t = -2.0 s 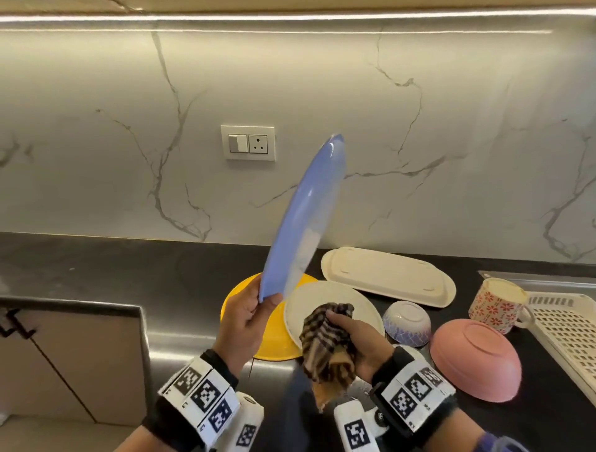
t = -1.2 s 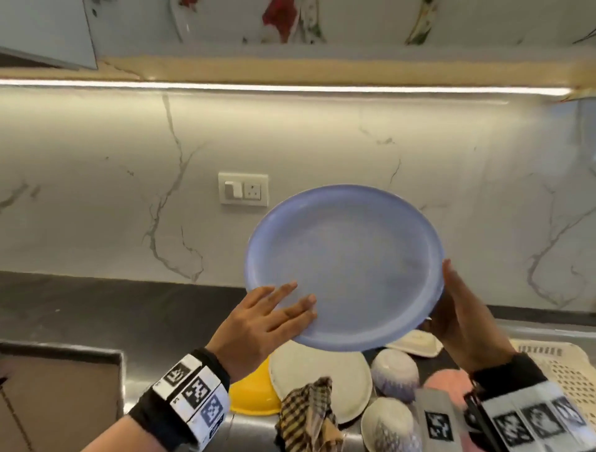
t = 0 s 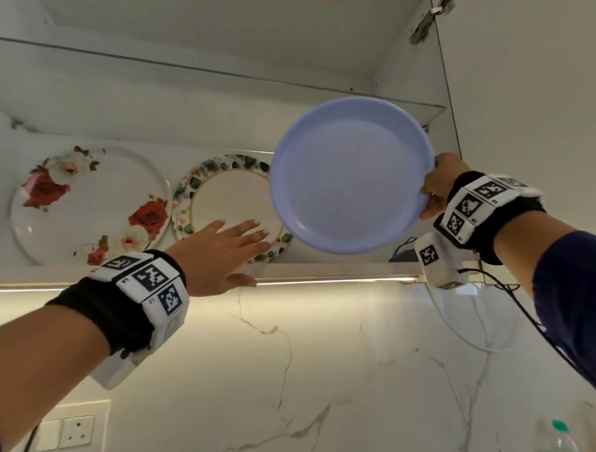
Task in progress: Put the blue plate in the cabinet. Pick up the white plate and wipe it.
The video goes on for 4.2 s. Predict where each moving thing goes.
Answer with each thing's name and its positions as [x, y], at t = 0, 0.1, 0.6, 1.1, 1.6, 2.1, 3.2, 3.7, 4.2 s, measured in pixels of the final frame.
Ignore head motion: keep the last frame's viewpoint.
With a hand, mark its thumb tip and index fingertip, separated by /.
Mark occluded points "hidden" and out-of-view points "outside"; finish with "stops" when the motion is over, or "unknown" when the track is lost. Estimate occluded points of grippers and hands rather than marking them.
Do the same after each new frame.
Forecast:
blue plate: [352, 175] [354, 176] [347, 195] [349, 218] [347, 223] [345, 224] [349, 219] [349, 219] hidden
left hand: [266, 285]/[272, 242] [271, 275]/[275, 242] [281, 288]/[275, 268] [285, 286]/[281, 264] [293, 276]/[283, 271] [294, 283]/[284, 266] [284, 283]/[279, 259] outside unknown
right hand: [424, 185]/[421, 181] [420, 177]/[421, 175] [398, 162]/[398, 161] [386, 178]/[386, 170] [365, 214]/[366, 181] [348, 250]/[340, 206] [365, 222]/[361, 196] outside/[367, 401] outside

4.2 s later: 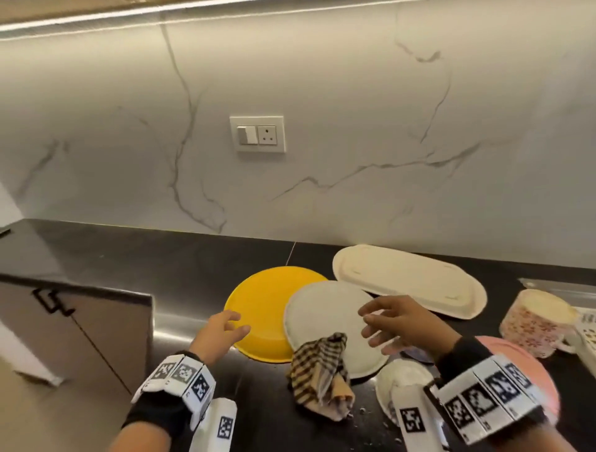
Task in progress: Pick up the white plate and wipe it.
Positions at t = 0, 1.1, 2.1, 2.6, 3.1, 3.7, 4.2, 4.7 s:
checkered dish cloth: [321, 375] [321, 375] [322, 373] [332, 360] [229, 319] [318, 264] [274, 317] [319, 309]
white speckled plate: [335, 324] [331, 308] [247, 278] [219, 288] [253, 285] [246, 269] [291, 275] [280, 284]
left hand: [248, 328]/[242, 319] [287, 293]/[285, 286] [206, 264]/[224, 267] [181, 269]/[204, 265] [187, 257]/[263, 281] [206, 257]/[252, 251] [227, 255]/[289, 269] [224, 267]/[266, 255]
right hand: [363, 317]/[359, 318] [374, 298]/[388, 294] [325, 357]/[348, 357] [342, 346]/[337, 348] [238, 355]/[209, 316] [317, 292]/[314, 246] [266, 339]/[252, 311] [320, 335]/[303, 285]

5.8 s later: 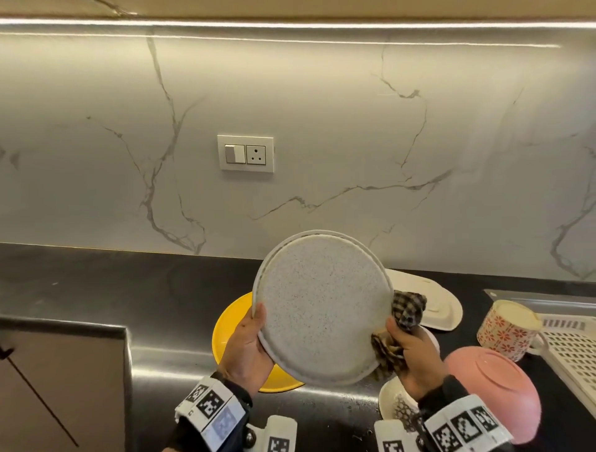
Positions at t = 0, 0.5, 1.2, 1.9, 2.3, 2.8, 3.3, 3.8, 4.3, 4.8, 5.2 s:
checkered dish cloth: [398, 331] [306, 327] [354, 356] [348, 314] [370, 348] [296, 317] [335, 270] [375, 257] [381, 266] [394, 287] [320, 364]
white speckled plate: [323, 308] [347, 322] [316, 300] [307, 298] [291, 301] [310, 351] [318, 320] [325, 302] [329, 318] [326, 304] [334, 265]
left hand: [269, 300]/[282, 292] [306, 304]/[318, 289] [246, 276]/[283, 269] [242, 271]/[270, 268] [270, 308]/[272, 283] [305, 326]/[310, 318] [300, 309]/[300, 295] [289, 293]/[295, 274] [295, 306]/[302, 283] [281, 305]/[288, 275] [304, 290]/[297, 268]
right hand: [385, 317]/[378, 311] [303, 336]/[284, 302] [348, 364]/[353, 316] [351, 330]/[349, 283] [374, 335]/[368, 331] [301, 304]/[278, 283] [350, 267]/[323, 254] [369, 247]/[355, 234] [369, 257]/[359, 238] [388, 263]/[380, 254] [327, 331]/[304, 339]

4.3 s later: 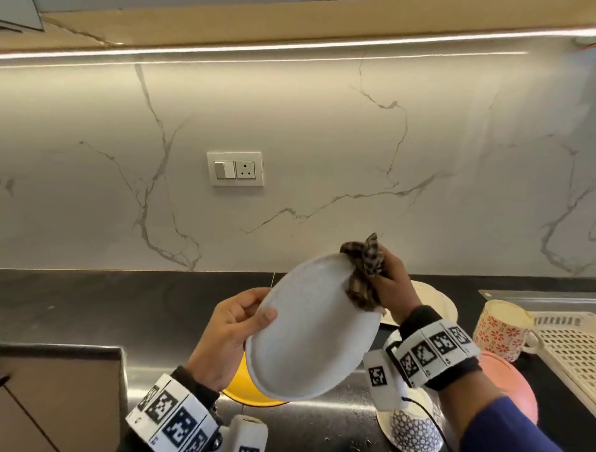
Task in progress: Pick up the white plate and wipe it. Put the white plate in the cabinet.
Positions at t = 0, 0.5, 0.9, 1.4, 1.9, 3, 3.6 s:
checkered dish cloth: [363, 272] [378, 293] [312, 374] [338, 407] [350, 429] hidden hidden
white speckled plate: [313, 326] [307, 312] [317, 273] [283, 307] [330, 289] outside outside
left hand: [278, 317]/[287, 293] [261, 316]/[272, 286] [289, 300]/[281, 279] [257, 340]/[267, 320] [331, 347]/[347, 338] [348, 31]/outside outside
right hand: [355, 264]/[344, 246] [374, 269]/[366, 261] [318, 340]/[296, 349] [333, 376]/[347, 385] [403, 280]/[388, 278] outside outside

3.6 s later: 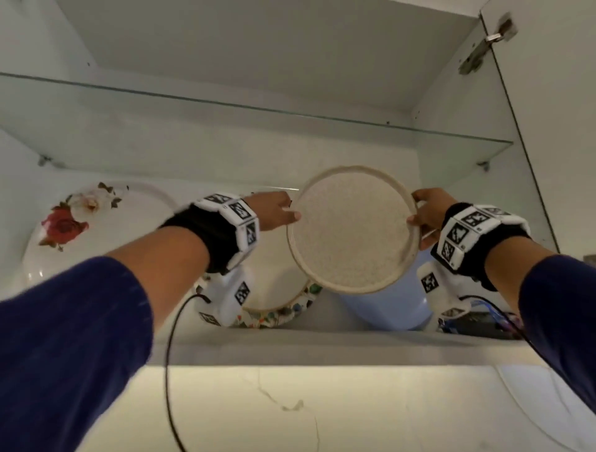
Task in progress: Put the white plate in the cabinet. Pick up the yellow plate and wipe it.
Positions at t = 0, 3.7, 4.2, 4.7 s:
white speckled plate: [353, 229] [334, 283] [334, 283] hidden
right hand: [405, 221]/[406, 205] [397, 238]/[382, 233] [401, 436]/[386, 427] unknown

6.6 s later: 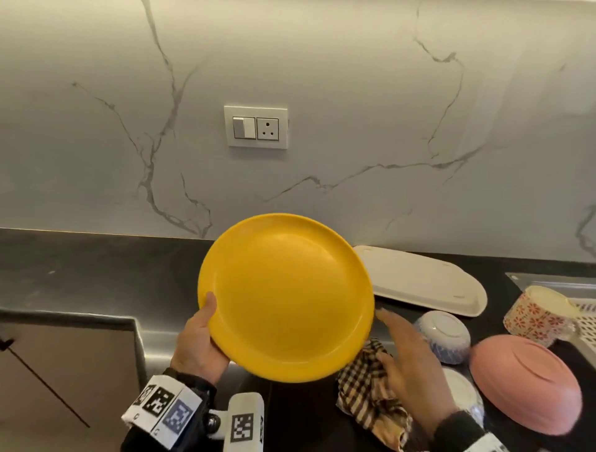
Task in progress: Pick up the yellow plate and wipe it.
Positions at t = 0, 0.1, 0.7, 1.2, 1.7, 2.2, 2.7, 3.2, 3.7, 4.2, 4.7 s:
checkered dish cloth: [371, 393] [374, 395] [388, 308] [302, 268] [340, 338] [370, 253] [310, 326] [328, 307] [429, 282] [438, 300] [319, 266]
yellow plate: [286, 297] [281, 301] [275, 312] [321, 304] [319, 261] [328, 258] [337, 260] [346, 256] [375, 273] [361, 316] [410, 324]
left hand: [211, 290]/[232, 285] [205, 293]/[227, 289] [208, 284]/[237, 279] [266, 284]/[290, 279] [250, 264]/[273, 249] [247, 259]/[273, 248] [244, 241]/[265, 247] [314, 262]/[327, 272] [271, 257]/[292, 262] [244, 266]/[278, 271] [308, 263]/[317, 279]
right hand: [377, 348]/[370, 304] [378, 364]/[385, 333] [377, 312]/[379, 295] [299, 297]/[285, 246] [327, 360]/[313, 326] [350, 285]/[357, 235] [302, 364]/[290, 332] [338, 318]/[332, 297] [405, 304]/[399, 282] [433, 285]/[426, 275] [309, 300]/[294, 254]

